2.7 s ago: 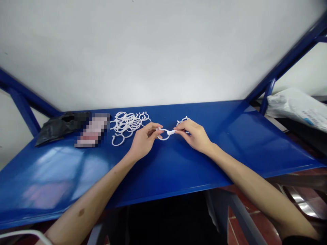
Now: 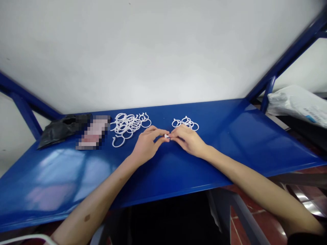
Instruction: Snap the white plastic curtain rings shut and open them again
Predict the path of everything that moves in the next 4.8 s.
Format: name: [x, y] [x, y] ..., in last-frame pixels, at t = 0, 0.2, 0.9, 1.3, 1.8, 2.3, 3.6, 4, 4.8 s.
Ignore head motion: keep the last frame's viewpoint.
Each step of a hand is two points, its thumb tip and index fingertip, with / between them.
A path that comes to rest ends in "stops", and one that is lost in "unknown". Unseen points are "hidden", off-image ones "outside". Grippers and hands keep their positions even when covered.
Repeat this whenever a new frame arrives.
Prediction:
white plastic curtain ring: [167, 137] [181, 118] [178, 118] [178, 118] [178, 118] [178, 118] [178, 118] hidden hidden
white plastic curtain ring: hidden [147, 137] [148, 138] [159, 138] [165, 140] [165, 137] [191, 118] [186, 117] [186, 117]
white plastic curtain ring: [146, 123] [146, 123] [146, 123] [146, 123] [146, 123] [146, 123] [148, 126] [160, 125] [166, 137]
left hand: [166, 137]/[168, 134] [156, 131]/[156, 125] [145, 137]/[150, 133] [156, 134]/[155, 135] [164, 135]/[165, 133] [164, 134]/[166, 134] [149, 129]/[150, 130] [160, 132]/[161, 134] [164, 134]/[166, 135]
right hand: [172, 139]/[169, 140] [182, 121]/[181, 121] [184, 121]/[181, 123] [171, 136]/[169, 132] [168, 140]/[167, 134] [170, 137]/[168, 137] [192, 117]/[188, 117] [179, 126]/[177, 123] [170, 137]/[166, 136]

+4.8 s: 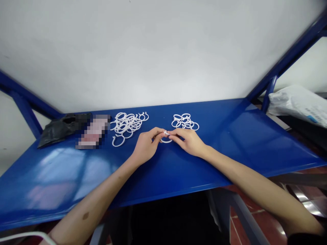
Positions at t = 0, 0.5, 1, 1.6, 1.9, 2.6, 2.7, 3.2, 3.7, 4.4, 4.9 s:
white plastic curtain ring: [166, 137] [167, 141] [194, 117] [194, 118] [194, 118] [194, 118] [194, 118] [194, 118] hidden hidden hidden
white plastic curtain ring: [138, 118] [138, 118] [143, 120] [149, 122] [159, 124] [169, 135] [168, 136] [168, 141] [169, 132] [195, 120] hidden
white plastic curtain ring: [144, 116] [144, 116] [144, 116] [144, 116] [144, 116] [144, 116] [144, 116] [144, 116] [144, 116] [149, 125] [160, 126]
left hand: [165, 133]/[166, 134] [165, 138]/[169, 140] [147, 126]/[145, 117] [149, 126]/[149, 127] [159, 130]/[160, 132] [165, 133]/[165, 134] [165, 134]/[166, 137] [161, 140]/[166, 144] [164, 134]/[165, 128] [151, 130]/[152, 130] [163, 133]/[162, 133]
right hand: [171, 137]/[166, 136] [170, 142]/[167, 142] [192, 116]/[193, 117] [196, 114]/[194, 116] [182, 121]/[181, 122] [173, 134]/[172, 132] [171, 136]/[170, 133] [172, 142]/[168, 143] [174, 133]/[172, 132] [196, 119]/[195, 120] [174, 131]/[175, 131]

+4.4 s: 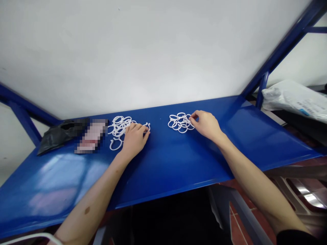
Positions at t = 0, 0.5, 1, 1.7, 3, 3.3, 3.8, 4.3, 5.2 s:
white plastic curtain ring: [146, 127] [156, 127] [163, 134] [164, 141] [187, 120] hidden hidden hidden hidden
white plastic curtain ring: hidden hidden hidden hidden [144, 125] [148, 128] [165, 134] [166, 138] [168, 141]
left hand: [149, 132]/[149, 131] [159, 134]/[159, 134] [160, 134]/[161, 130] [161, 141]/[163, 146] [146, 128]/[146, 129] [150, 131]/[151, 132] [166, 144]/[166, 146] [161, 136]/[162, 138] [164, 141]/[163, 144]
right hand: [191, 118]/[191, 120] [169, 131]/[170, 132] [167, 136]/[168, 137] [167, 142]/[167, 145] [188, 120]/[186, 121] [189, 116]/[186, 118] [167, 135]/[165, 130] [167, 137]/[164, 137] [170, 140]/[168, 141]

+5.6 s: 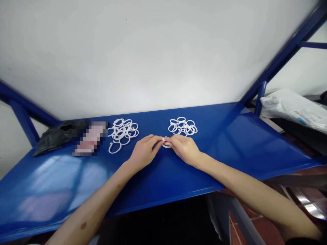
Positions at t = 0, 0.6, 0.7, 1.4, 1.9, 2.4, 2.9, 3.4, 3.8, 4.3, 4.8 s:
white plastic curtain ring: [167, 143] [189, 120] [189, 121] hidden hidden hidden hidden hidden hidden hidden hidden
white plastic curtain ring: hidden hidden hidden [150, 127] [164, 138] [165, 144] [165, 146] [192, 122] [190, 123] hidden hidden
white plastic curtain ring: hidden hidden hidden hidden hidden hidden hidden hidden hidden [153, 127] [163, 138]
left hand: [163, 142]/[164, 142] [140, 136]/[137, 135] [138, 136]/[137, 137] [151, 134]/[151, 135] [162, 144]/[161, 134] [161, 141]/[164, 144] [159, 144]/[164, 147] [136, 130]/[134, 126] [133, 128]/[134, 127] [148, 134]/[156, 133] [160, 145]/[165, 144]
right hand: [167, 144]/[164, 141] [190, 119]/[189, 118] [188, 121]/[187, 120] [185, 120]/[183, 120] [169, 138]/[169, 138] [166, 144]/[166, 145] [165, 148]/[164, 147] [192, 122]/[193, 122] [191, 120]/[191, 123] [174, 133]/[171, 126] [168, 139]/[168, 135]

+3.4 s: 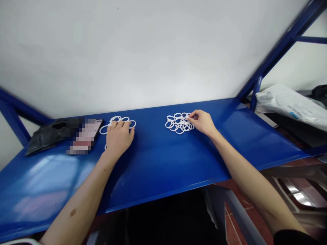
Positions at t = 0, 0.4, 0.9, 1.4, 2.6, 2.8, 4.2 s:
white plastic curtain ring: hidden hidden [150, 124] [160, 134] [162, 143] [163, 134] [183, 120]
left hand: [133, 127]/[130, 123] [129, 125]/[130, 124] [145, 130]/[153, 129] [157, 141]/[162, 140] [159, 140]/[160, 146] [157, 135]/[160, 134] [129, 129]/[132, 127]
right hand: [189, 118]/[190, 118] [188, 116]/[188, 119] [171, 129]/[168, 122] [165, 134]/[165, 131] [165, 143]/[161, 144] [167, 134]/[165, 134] [183, 119]/[179, 120]

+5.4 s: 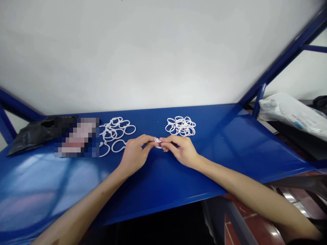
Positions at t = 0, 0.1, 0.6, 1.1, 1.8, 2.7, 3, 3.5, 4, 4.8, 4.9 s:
white plastic curtain ring: [159, 143] [161, 144] [162, 141] [184, 123] hidden hidden hidden hidden hidden hidden hidden
white plastic curtain ring: [130, 130] [130, 130] [130, 130] [134, 132] [161, 137] [160, 148] [161, 145] [181, 128] hidden hidden hidden
white plastic curtain ring: [119, 146] [119, 146] [119, 146] [119, 146] [119, 146] [119, 146] [119, 146] [124, 143] [129, 141] [161, 151] [161, 150]
left hand: [155, 139]/[159, 142] [155, 142]/[159, 146] [158, 142]/[158, 141] [136, 134]/[136, 136] [159, 146]/[162, 146] [155, 146]/[159, 150] [159, 144]/[157, 142] [126, 144]/[133, 137] [130, 136]/[137, 132] [160, 145]/[158, 142] [160, 144]/[158, 142]
right hand: [163, 144]/[160, 144] [164, 144]/[160, 145] [167, 140]/[160, 138] [182, 121]/[181, 122] [166, 138]/[164, 133] [165, 150]/[163, 152] [165, 142]/[162, 142] [180, 126]/[179, 127] [175, 129]/[173, 130] [157, 157]/[161, 151] [160, 150]/[161, 146]

